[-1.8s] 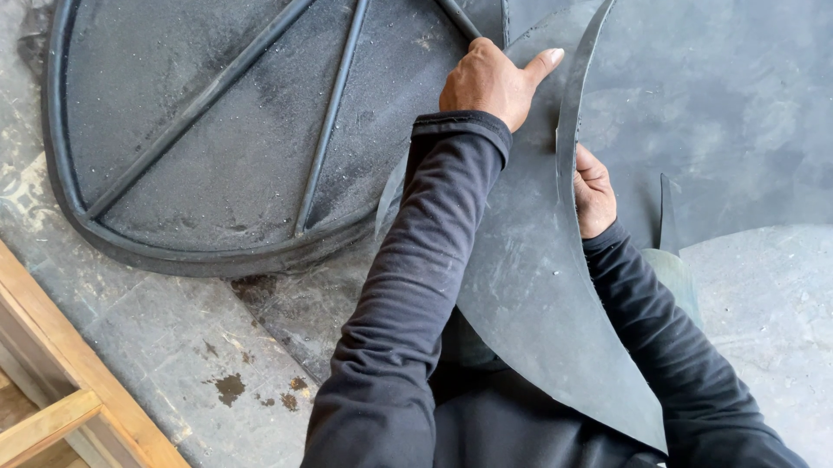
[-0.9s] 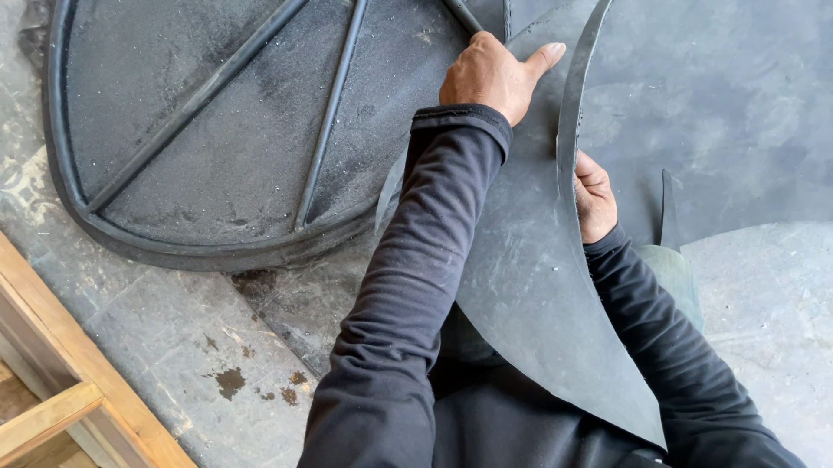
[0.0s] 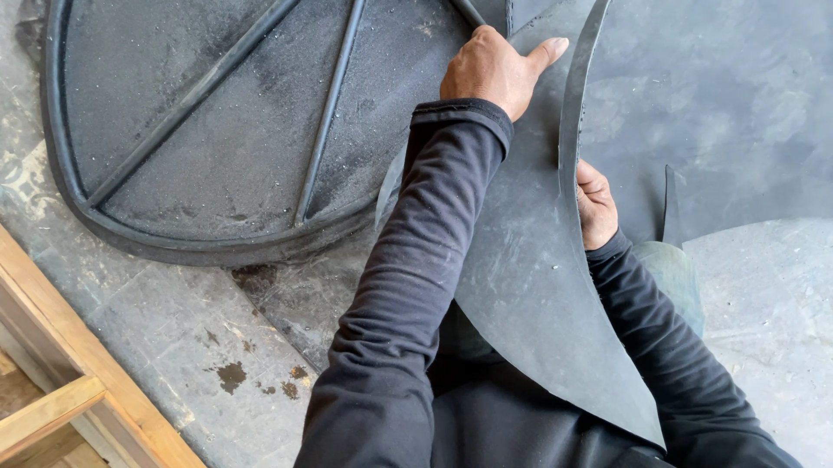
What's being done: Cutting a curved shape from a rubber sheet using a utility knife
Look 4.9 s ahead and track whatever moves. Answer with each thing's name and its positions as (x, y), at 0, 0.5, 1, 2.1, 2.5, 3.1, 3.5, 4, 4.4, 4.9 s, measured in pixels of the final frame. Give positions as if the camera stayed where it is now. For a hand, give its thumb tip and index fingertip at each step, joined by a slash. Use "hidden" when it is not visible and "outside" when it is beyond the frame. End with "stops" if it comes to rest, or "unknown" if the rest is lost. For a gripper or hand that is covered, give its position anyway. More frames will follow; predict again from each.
crescent-shaped gray rubber sheet: (526, 244) (526, 245) (526, 244) (512, 241) (509, 217) (516, 221) (522, 223) stops
utility knife: (561, 156) (560, 165) (560, 175) (550, 187) (545, 146) (550, 140) (554, 149) (554, 159) (553, 166) (551, 173)
left hand: (559, 41)/(494, 60) (560, 39)/(494, 60) (559, 38)/(495, 60) (551, 30)/(485, 48) (522, 58)/(480, 61) (537, 95)/(458, 65) (538, 90)/(464, 77) (538, 89)/(461, 75) stops
right hand: (566, 178)/(552, 156) (564, 188)/(552, 164) (563, 198)/(552, 170) (557, 210)/(546, 183) (554, 166)/(540, 168) (562, 156)/(546, 154) (562, 172)/(547, 150) (562, 181)/(549, 159) (562, 187)/(549, 163) (562, 194)/(548, 169)

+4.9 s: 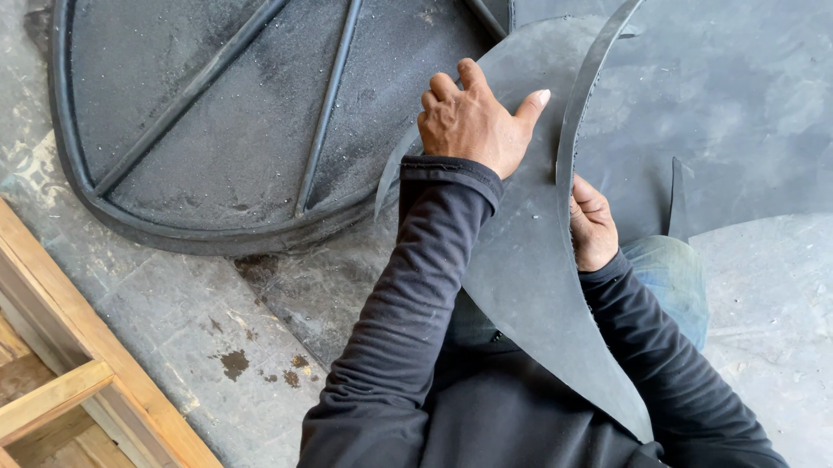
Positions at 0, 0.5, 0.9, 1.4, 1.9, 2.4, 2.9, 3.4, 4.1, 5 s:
crescent-shaped gray rubber sheet: (527, 224) (526, 223) (525, 225) (525, 225) (515, 216) (523, 225) (523, 227) (522, 226) (509, 227) (506, 225)
utility knife: (554, 174) (554, 181) (554, 192) (554, 200) (544, 162) (549, 155) (548, 167) (549, 173) (543, 185) (551, 191)
left hand: (539, 89)/(463, 73) (538, 89)/(465, 77) (536, 93)/(467, 83) (534, 93)/(465, 79) (525, 119)/(476, 83) (525, 118)/(476, 89) (522, 115)/(474, 89) (521, 113)/(472, 87) (515, 118)/(475, 79) (615, 144)/(578, 162)
right hand: (565, 194)/(551, 170) (562, 203)/(548, 181) (561, 212)/(548, 189) (563, 220)/(545, 208) (556, 180)/(547, 197) (558, 170)/(545, 179) (558, 182)/(543, 188) (558, 193)/(541, 186) (553, 202)/(535, 204) (559, 200)/(544, 201)

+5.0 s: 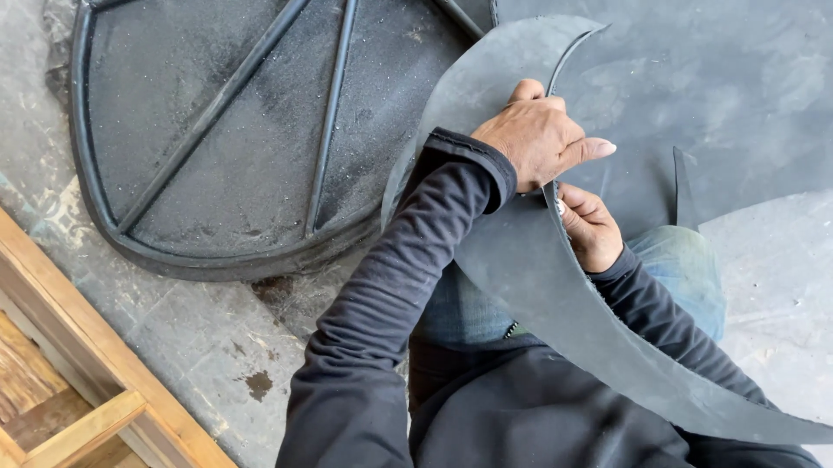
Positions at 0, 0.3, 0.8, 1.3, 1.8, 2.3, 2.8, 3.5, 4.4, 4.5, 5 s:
utility knife: (547, 196) (546, 196) (544, 197) (544, 198) (544, 200) (545, 204) (546, 210) (550, 227) (550, 232) stops
left hand: (603, 145)/(570, 165) (606, 143)/(558, 167) (598, 133)/(545, 165) (593, 127)/(541, 160) (593, 119)/(534, 156) (590, 116)/(535, 154) (588, 117)/(534, 154) (590, 130)/(549, 159) (599, 185)/(548, 198) (602, 183)/(549, 196) (597, 178)/(548, 196)
right hand: (555, 205)/(540, 207) (557, 208)/(537, 201) (555, 211)/(542, 216) (556, 212)/(535, 211) (558, 215)/(551, 230) (561, 222)/(549, 231) (563, 229)/(556, 244) (567, 244)/(564, 263) (562, 242)/(554, 262) (562, 242)/(555, 261) (566, 248)/(551, 262)

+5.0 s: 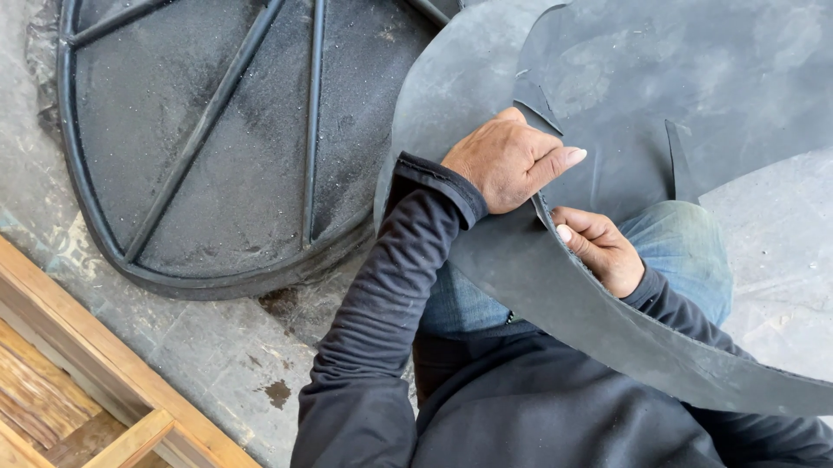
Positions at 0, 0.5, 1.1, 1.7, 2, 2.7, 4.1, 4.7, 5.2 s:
crescent-shaped gray rubber sheet: (489, 235) (489, 237) (489, 236) (488, 237) (486, 237) (496, 261) (488, 257) stops
utility knife: (543, 221) (546, 228) (550, 236) (553, 242) (554, 247) (560, 259) (556, 262) (563, 273) (570, 280)
left hand: (573, 157)/(529, 180) (572, 154)/(529, 180) (569, 156)/(522, 178) (567, 155)/(520, 177) (566, 151)/(519, 176) (586, 202)/(529, 213) (572, 198)/(525, 209) (570, 196)/(521, 208) (568, 195)/(518, 207)
right hand: (558, 230)/(545, 246) (562, 236)/(551, 256) (568, 246)/(557, 266) (570, 253)/(560, 274) (574, 259)/(564, 279) (577, 266)/(569, 289) (577, 271)/(567, 295) (585, 282)/(572, 301) (589, 288)/(578, 313)

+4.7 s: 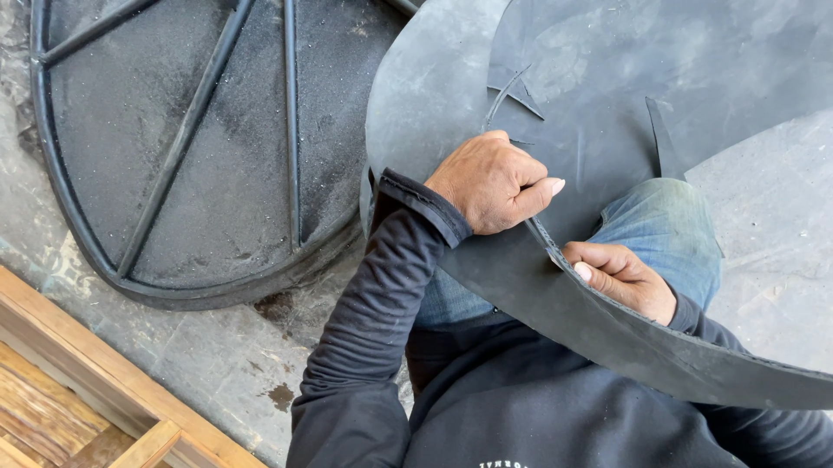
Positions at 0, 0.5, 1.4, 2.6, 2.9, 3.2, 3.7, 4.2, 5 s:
crescent-shaped gray rubber sheet: (476, 250) (473, 248) (466, 241) (450, 221) (448, 221) (447, 221) (439, 208) stops
utility knife: (556, 261) (563, 269) (566, 273) (563, 283) (566, 288) (569, 295) (568, 301) (567, 289) (551, 285)
left hand: (555, 184)/(508, 198) (553, 183)/(505, 198) (577, 224)/(522, 240) (563, 236)/(514, 239) (561, 240)/(512, 239) (560, 240)/(511, 240) (558, 242)/(505, 239) (558, 231)/(512, 237) (574, 252)/(528, 252)
right hand: (577, 270)/(566, 290) (581, 276)/(572, 301) (588, 280)/(592, 303) (586, 286)/(580, 311) (586, 291)/(582, 318) (589, 297)/(587, 324) (594, 304)/(589, 329) (586, 288)/(585, 312) (572, 282)/(566, 304)

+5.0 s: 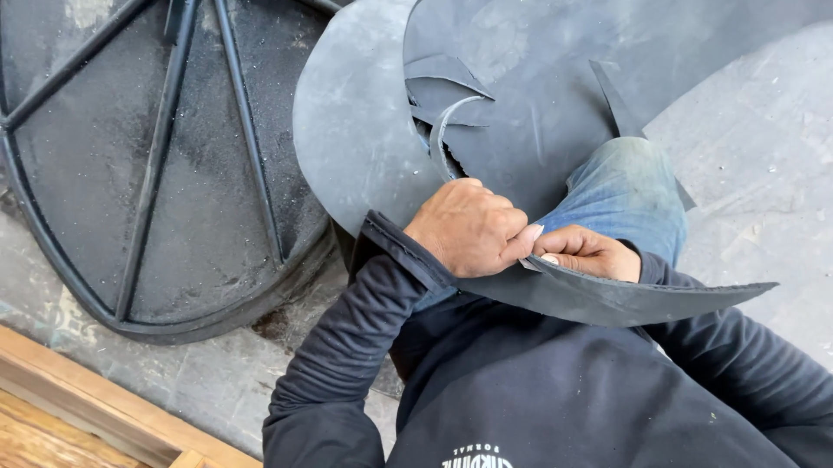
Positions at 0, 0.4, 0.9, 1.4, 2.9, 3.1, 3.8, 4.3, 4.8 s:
utility knife: (530, 265) (533, 273) (542, 283) (549, 291) (565, 304) (569, 306) (572, 309) (568, 311) (565, 312)
left hand: (535, 228)/(494, 236) (536, 233)/(495, 239) (535, 234)/(490, 243) (533, 236)/(489, 244) (522, 231)/(488, 241) (521, 232)/(487, 240) (557, 255)/(512, 263) (573, 266)/(529, 275) (572, 268)/(529, 274)
right hand: (549, 259)/(547, 281) (551, 268)/(554, 291) (560, 282)/(567, 307) (570, 288)/(577, 316) (592, 305)/(574, 321) (600, 308)/(576, 319) (603, 311)/(586, 325) (593, 309)/(592, 334) (593, 313)/(590, 332)

